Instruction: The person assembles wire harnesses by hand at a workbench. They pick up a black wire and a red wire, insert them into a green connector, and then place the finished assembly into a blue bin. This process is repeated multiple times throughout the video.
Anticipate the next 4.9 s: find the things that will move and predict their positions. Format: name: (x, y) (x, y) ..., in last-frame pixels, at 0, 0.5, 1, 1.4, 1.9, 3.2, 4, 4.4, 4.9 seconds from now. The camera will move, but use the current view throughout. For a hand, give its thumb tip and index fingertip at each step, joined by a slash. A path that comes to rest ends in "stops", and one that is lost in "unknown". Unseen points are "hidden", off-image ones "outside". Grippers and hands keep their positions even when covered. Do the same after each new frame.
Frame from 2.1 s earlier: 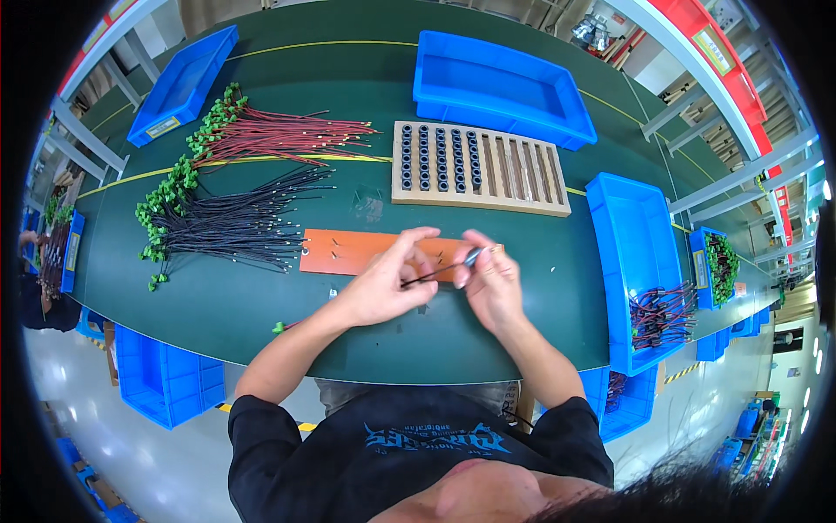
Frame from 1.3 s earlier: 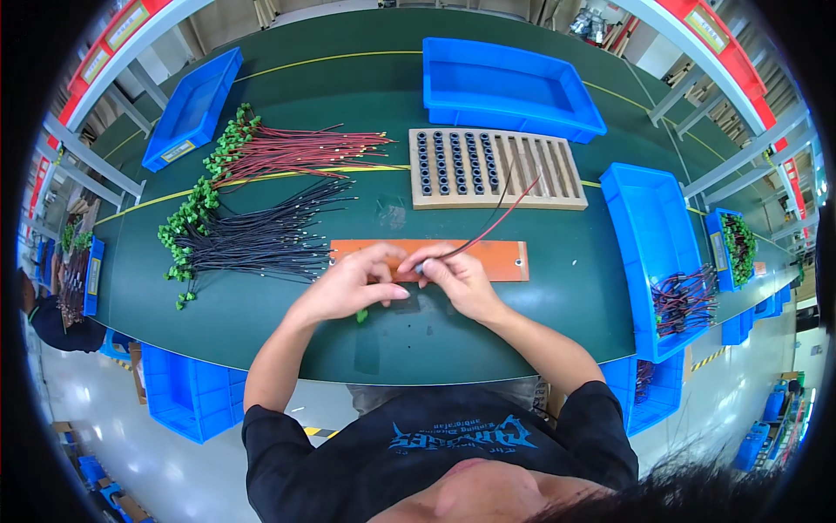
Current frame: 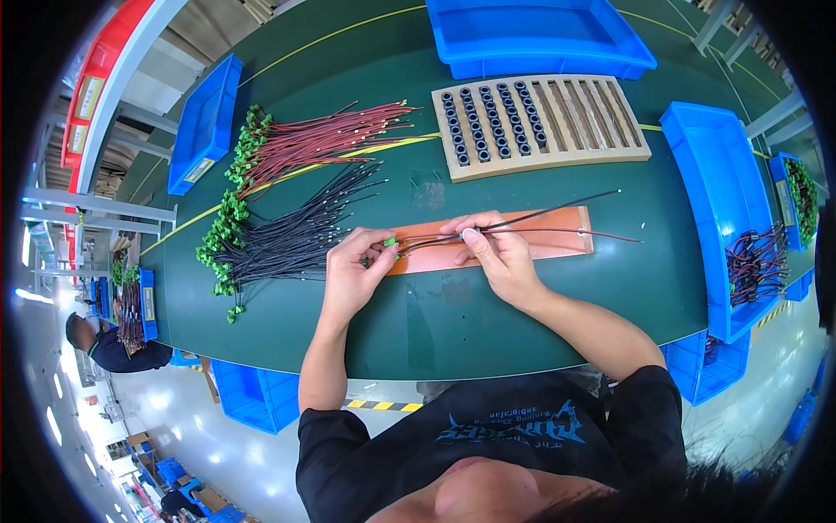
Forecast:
red and black wire pair with green connectors: (503, 229) (502, 228) (494, 227) (495, 228) (497, 236) (438, 214) (457, 224) (482, 213) (484, 218)
black ferrite ring: (466, 235) (467, 235) (465, 236) (462, 238) (463, 237) (461, 230) (492, 223) (508, 220) (508, 220)
left hand: (392, 248)/(391, 236) (383, 247)/(386, 234) (388, 249)/(383, 222) (389, 276)/(384, 248) (389, 268)/(384, 240) (381, 209)/(382, 188) (451, 210)/(456, 199) (465, 213)/(465, 205) (465, 216)/(462, 212)
right hand: (468, 232)/(457, 228) (469, 232)/(456, 225) (468, 234)/(456, 225) (468, 232)/(457, 230) (463, 238)/(457, 226) (445, 237)/(446, 228) (471, 258)/(471, 244) (514, 216)/(514, 211) (515, 213)/(524, 211)

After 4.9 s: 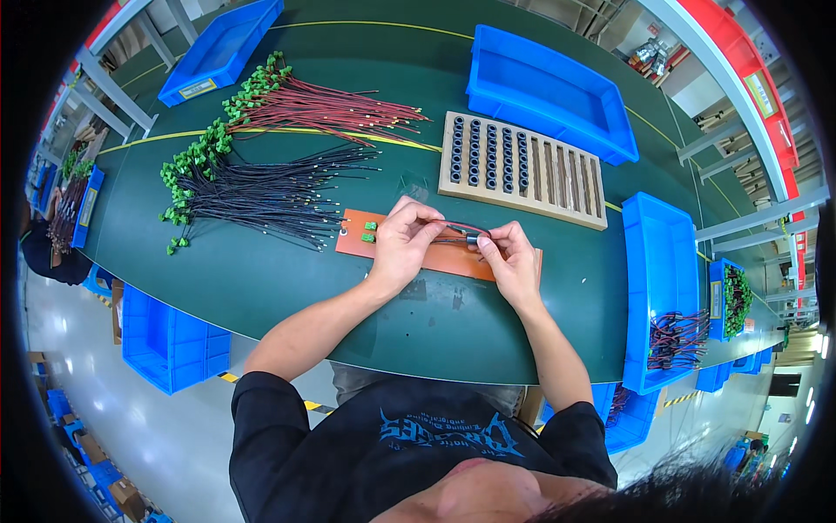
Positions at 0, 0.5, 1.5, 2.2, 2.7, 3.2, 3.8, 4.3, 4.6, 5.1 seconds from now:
red and black wire pair with green connectors: (455, 233) (459, 240) (463, 245) (463, 239) (450, 249) (475, 245) stops
left hand: (439, 225)/(439, 221) (445, 246)/(444, 241) (464, 256)/(458, 249) (455, 250)/(451, 248) (458, 262)/(454, 234) (473, 254)/(476, 253) (473, 257)/(474, 255) (469, 253)/(471, 253) stops
right hand: (482, 238)/(489, 238) (484, 239)/(493, 240) (483, 244)/(488, 243) (487, 244)/(483, 237) (482, 243)/(482, 243) (508, 242)/(501, 235) (491, 247)/(484, 244) (489, 248)/(479, 243) (491, 246)/(478, 250) (496, 244)/(479, 249)

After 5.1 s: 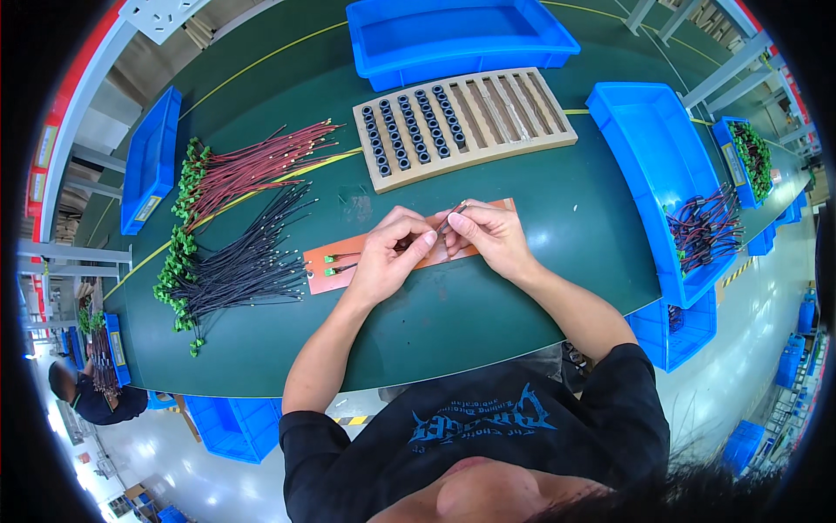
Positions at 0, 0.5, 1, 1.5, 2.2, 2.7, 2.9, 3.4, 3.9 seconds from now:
red and black wire pair with green connectors: (438, 233) (434, 235) (436, 234) (434, 237) (435, 237) (436, 237) (436, 238) (437, 237) (418, 248)
left hand: (430, 237)/(431, 236) (435, 238)/(437, 237) (433, 236)/(437, 235) (409, 251)/(414, 235) (416, 252)/(422, 236) (423, 249)/(416, 231) (428, 250)/(407, 226) (458, 227)/(461, 204) (472, 239)/(463, 239)
right hand: (454, 218)/(442, 230) (446, 228)/(444, 227) (447, 229)/(448, 229) (453, 227)/(464, 228) (462, 229)/(471, 229) (471, 227)/(480, 227) (473, 226)/(482, 226) (478, 224)/(488, 227) (479, 229)/(491, 231)

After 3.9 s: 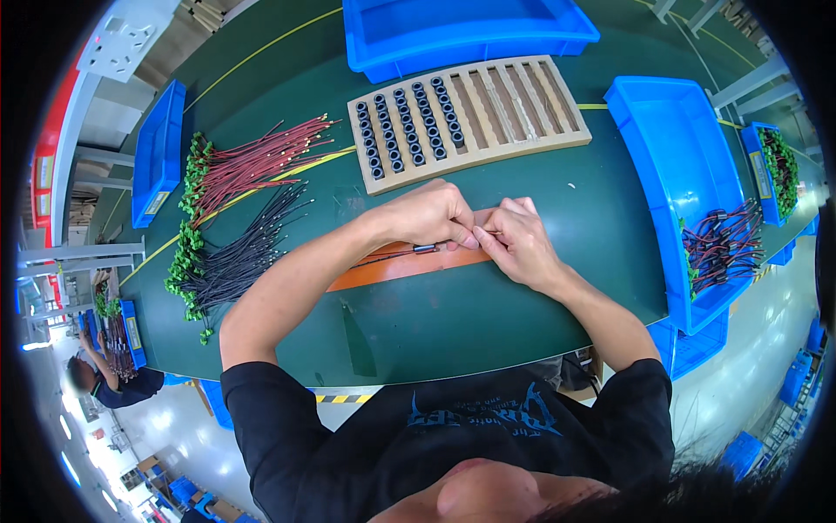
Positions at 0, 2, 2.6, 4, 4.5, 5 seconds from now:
red and black wire pair with green connectors: (413, 251) (443, 284) (729, 254) (722, 279) (722, 279) hidden
black ferrite ring: (423, 247) (447, 274) (758, 226) hidden hidden hidden
left hand: (469, 243)/(460, 242) (448, 288)/(458, 275) (424, 270)/(431, 246) (427, 259)/(431, 257) (430, 327)/(431, 329) (374, 350)/(379, 353)
right hand: (477, 233)/(489, 236) (463, 213)/(470, 224) (762, 221)/(751, 218) (715, 311)/(708, 314) (599, 338)/(581, 348) (547, 327)/(545, 329)

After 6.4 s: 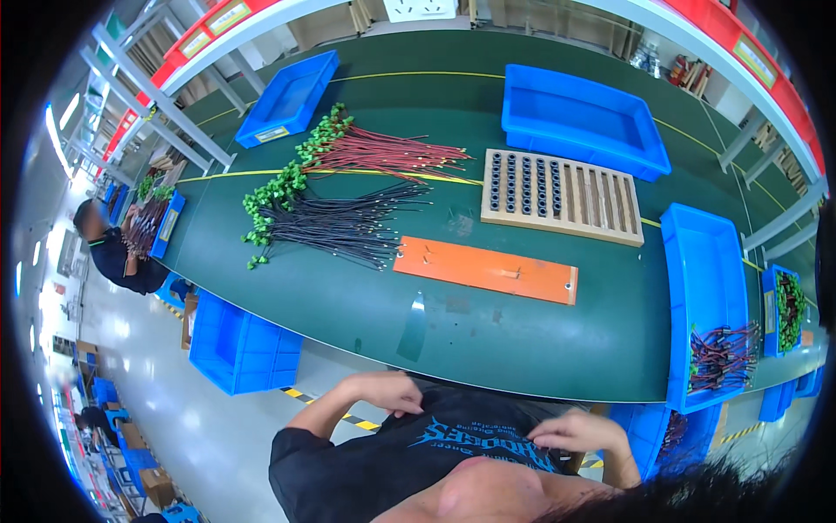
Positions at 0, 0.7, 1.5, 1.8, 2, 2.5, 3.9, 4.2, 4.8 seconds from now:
red and black wire pair with green connectors: hidden hidden hidden (316, 182) (327, 213) (311, 205) (445, 264) (441, 275) (453, 278)
black ferrite ring: (556, 214) (556, 214) (557, 213) (573, 206) (569, 209) (572, 206) (555, 274) (548, 282) hidden
left hand: (415, 411)/(407, 413) (382, 162)/(391, 148) (316, 139)/(326, 125) (300, 179)/(309, 167) (315, 213)/(319, 207) (293, 192)/(295, 188) (473, 264)/(472, 270) (486, 276)/(481, 284) (516, 279)/(517, 293)
right hand: (543, 437)/(540, 437) (575, 271)/(570, 270) (557, 213)/(566, 211) (570, 208)/(577, 205) (569, 209)/(575, 206) (570, 208)/(576, 203) (537, 271)/(536, 265) (527, 281)/(532, 281) (521, 284)/(523, 263)

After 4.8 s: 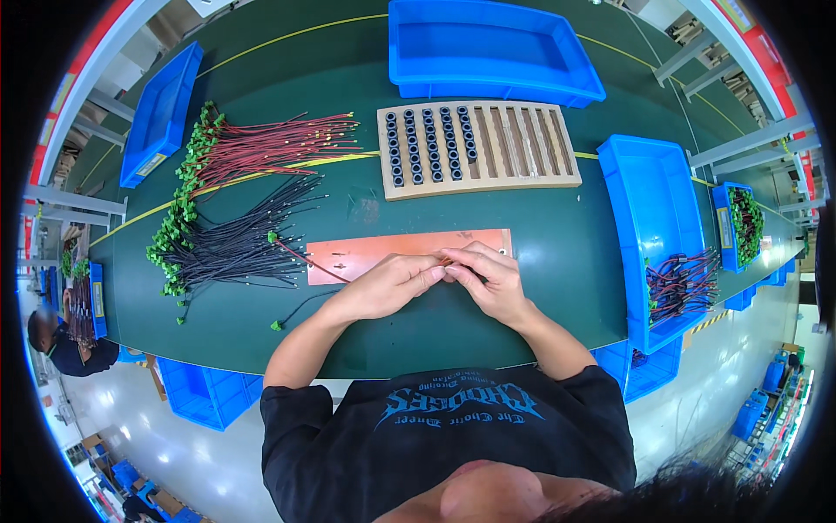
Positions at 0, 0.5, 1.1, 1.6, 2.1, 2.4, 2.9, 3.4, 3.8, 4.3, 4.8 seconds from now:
red and black wire pair with green connectors: (372, 284) (376, 284) (375, 284) (378, 286) (376, 288) (376, 287) (382, 287) (426, 271) (455, 279) (433, 259) (438, 260)
black ferrite ring: hidden hidden (479, 239) (478, 251) (479, 252) (477, 253) (465, 263) (493, 250) (425, 294) (406, 266) (402, 262)
left hand: (442, 269)/(447, 277) (437, 279)/(439, 284) (413, 282)/(412, 286) (417, 287)/(413, 298) (415, 289)/(410, 301) (416, 292)/(411, 301) (424, 292)/(419, 298) (396, 285)/(394, 280) (383, 298)/(381, 293) (326, 268)/(330, 253) (328, 260)/(332, 250)
right hand: (449, 269)/(445, 247) (456, 266)/(449, 259) (490, 232)/(470, 211) (489, 240)/(464, 222) (487, 243)/(472, 222) (486, 244)/(470, 225) (466, 261)/(452, 232) (510, 242)/(481, 227) (438, 281)/(419, 286) (405, 259)/(394, 263) (401, 260)/(391, 264)

